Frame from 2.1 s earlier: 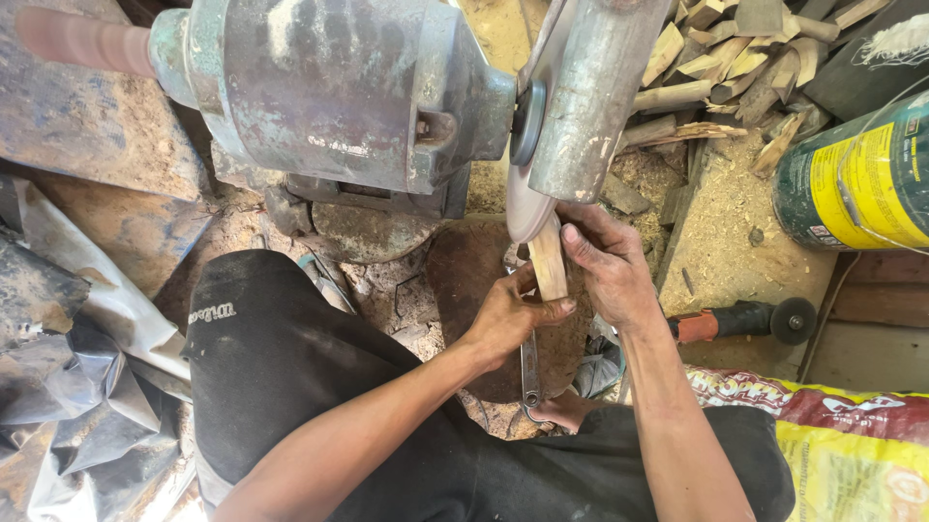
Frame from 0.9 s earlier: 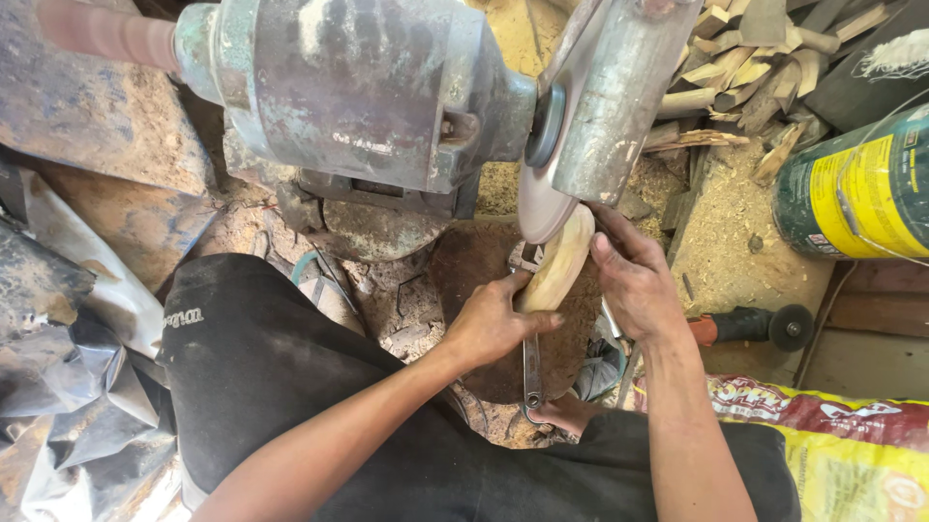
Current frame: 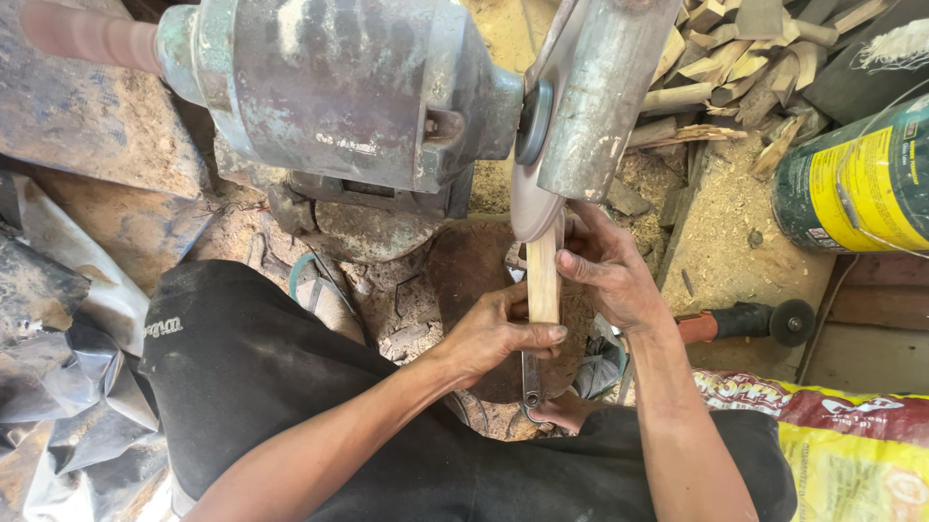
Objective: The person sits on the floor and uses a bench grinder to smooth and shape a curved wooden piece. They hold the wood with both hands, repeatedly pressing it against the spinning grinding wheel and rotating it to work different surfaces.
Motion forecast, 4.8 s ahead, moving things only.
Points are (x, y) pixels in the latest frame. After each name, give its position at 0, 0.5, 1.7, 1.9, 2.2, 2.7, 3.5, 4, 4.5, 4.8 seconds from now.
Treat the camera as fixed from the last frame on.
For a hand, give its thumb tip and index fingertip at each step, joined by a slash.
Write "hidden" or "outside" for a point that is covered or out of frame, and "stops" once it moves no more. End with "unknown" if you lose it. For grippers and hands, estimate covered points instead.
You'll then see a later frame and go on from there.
curved light wooden handle piece: (543, 276) (544, 268) (544, 247) (544, 240) (553, 233) (559, 228) (555, 230) (541, 228) (538, 243) (537, 253)
left hand: (562, 332)/(559, 296) (558, 310)/(555, 292) (552, 297)/(566, 278) (550, 278)/(562, 264) (555, 260)/(563, 246) (554, 244)/(566, 234) (554, 254)/(561, 244) (546, 258)/(553, 253) (542, 281)/(558, 280) (545, 303)/(557, 302)
right hand: (562, 262)/(556, 196) (564, 231)/(555, 202) (573, 195)/(573, 165) (566, 184)/(558, 165) (583, 161)/(571, 144) (581, 159)/(574, 135) (577, 166)/(587, 118) (567, 178)/(587, 134) (557, 205)/(575, 153) (553, 228)/(564, 163)

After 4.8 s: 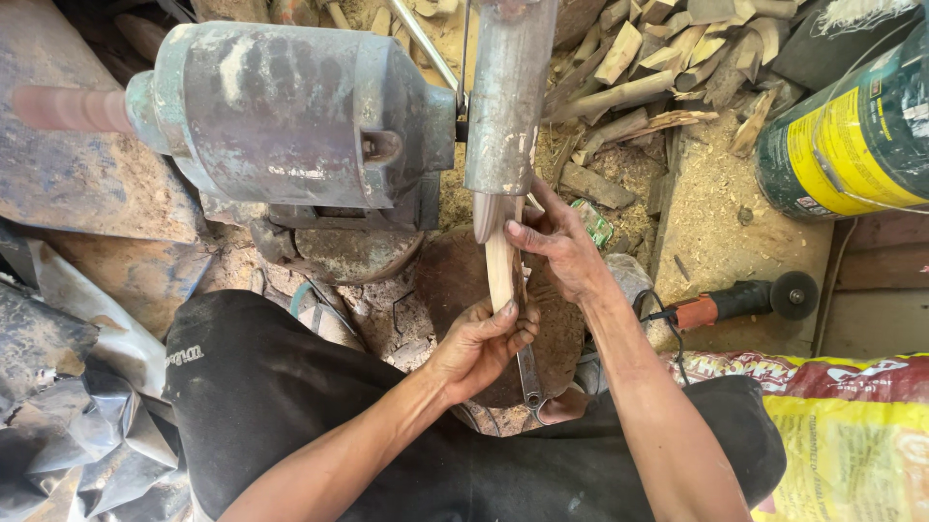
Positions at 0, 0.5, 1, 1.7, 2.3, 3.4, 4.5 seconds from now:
curved light wooden handle piece: (501, 258) (503, 252) (514, 233) (557, 246) (521, 322) (510, 267) (510, 260)
left hand: (511, 305)/(526, 303) (517, 304)/(525, 283) (513, 267)/(522, 248) (516, 304)/(521, 268) (503, 296)/(510, 288) (515, 317)/(501, 283) (527, 298)/(520, 267)
right hand: (509, 232)/(520, 169) (516, 208)/(531, 158) (529, 168)/(532, 130) (590, 244)/(589, 186) (525, 355)/(528, 275) (520, 256)/(520, 197) (524, 217)/(525, 186)

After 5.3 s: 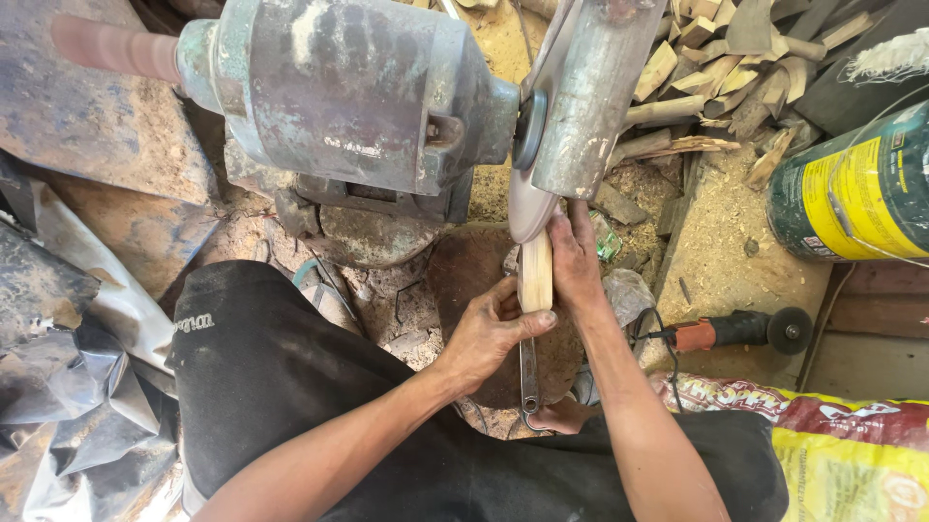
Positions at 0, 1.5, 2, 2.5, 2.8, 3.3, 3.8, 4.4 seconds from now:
curved light wooden handle piece: (536, 267) (551, 241) (560, 242) (545, 246) (547, 245) (583, 252) (566, 269) (540, 254)
left hand: (552, 320)/(548, 287) (551, 259)/(553, 242) (564, 291)/(564, 270) (552, 271)/(554, 261) (550, 263)/(553, 253) (522, 291)/(514, 272) (524, 291)/(528, 248) (548, 290)/(525, 251)
right hand: (555, 212)/(562, 175) (571, 173)/(563, 169) (577, 193)/(548, 200) (570, 183)/(556, 181) (574, 174)/(565, 170) (579, 206)/(547, 220) (556, 269)/(539, 269) (568, 252)/(562, 219)

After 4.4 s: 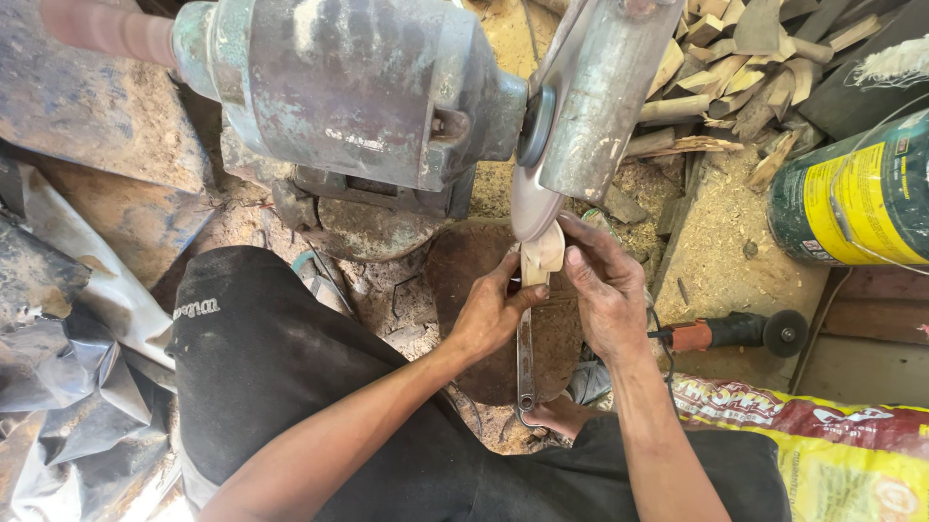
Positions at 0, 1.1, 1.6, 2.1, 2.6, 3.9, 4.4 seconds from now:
curved light wooden handle piece: (541, 255) (541, 283) (539, 281) (547, 263) (544, 262) (593, 243) (602, 229)
left hand: (548, 291)/(525, 252) (547, 304)/(551, 304) (538, 295)/(540, 316) (543, 292)/(540, 283) (535, 284)/(534, 291) (624, 269)/(615, 257) (640, 244)/(640, 253)
right hand: (570, 255)/(565, 221) (566, 236)/(567, 220) (572, 233)/(575, 210) (570, 249)/(573, 216) (566, 245)/(566, 218) (584, 209)/(566, 182) (584, 205)/(567, 167)

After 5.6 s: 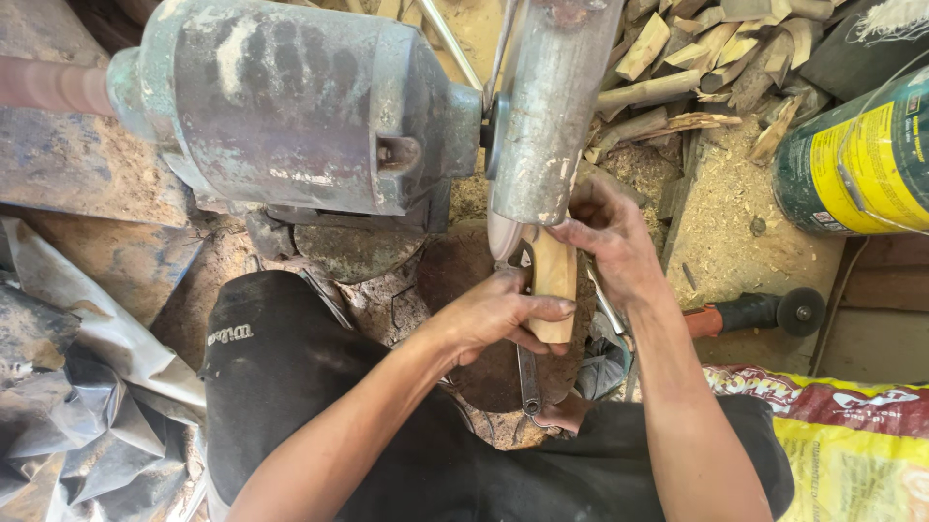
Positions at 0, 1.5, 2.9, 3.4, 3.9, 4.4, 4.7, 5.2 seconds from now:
curved light wooden handle piece: (553, 273) (576, 233) (519, 287) (471, 295) (481, 332) (526, 270) (526, 254) (520, 258)
left hand: (568, 305)/(562, 293) (624, 241)/(632, 236) (487, 330)/(476, 285) (424, 279)/(406, 242) (454, 300)/(473, 275) (500, 324)/(491, 281) (500, 301)/(497, 264) (497, 284)/(492, 248)
right hand: (549, 231)/(551, 200) (554, 219)/(541, 202) (559, 264)/(558, 225) (516, 335)/(514, 285) (511, 344)/(484, 315) (530, 301)/(522, 253) (542, 264)/(537, 219) (537, 251)/(534, 207)

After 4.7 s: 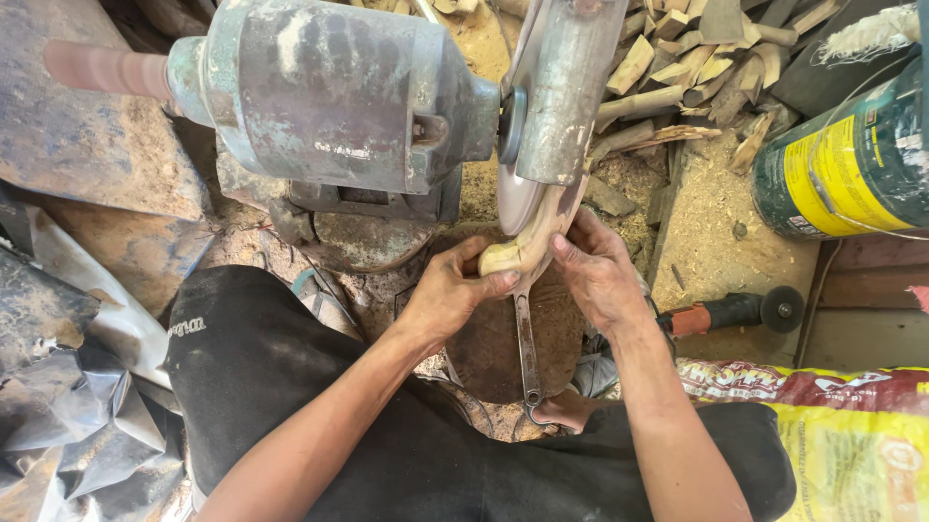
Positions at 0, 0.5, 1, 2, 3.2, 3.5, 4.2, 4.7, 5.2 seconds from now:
curved light wooden handle piece: (540, 235) (534, 239) (532, 243) (527, 250) (521, 254) (518, 255) (558, 292) (545, 268) (524, 248)
left hand: (516, 276)/(510, 246) (514, 261)/(506, 232) (516, 260)/(509, 236) (510, 259)/(508, 242) (498, 275)/(495, 258) (493, 280)/(494, 268) (512, 318)/(514, 283) (529, 316)/(525, 289) (507, 280)/(503, 267)
right hand: (557, 241)/(549, 205) (553, 228)/(547, 193) (553, 225)/(545, 195) (549, 230)/(543, 201) (534, 251)/(529, 218) (530, 257)/(525, 226) (603, 257)/(536, 284) (568, 245)/(575, 205) (556, 226)/(557, 195)

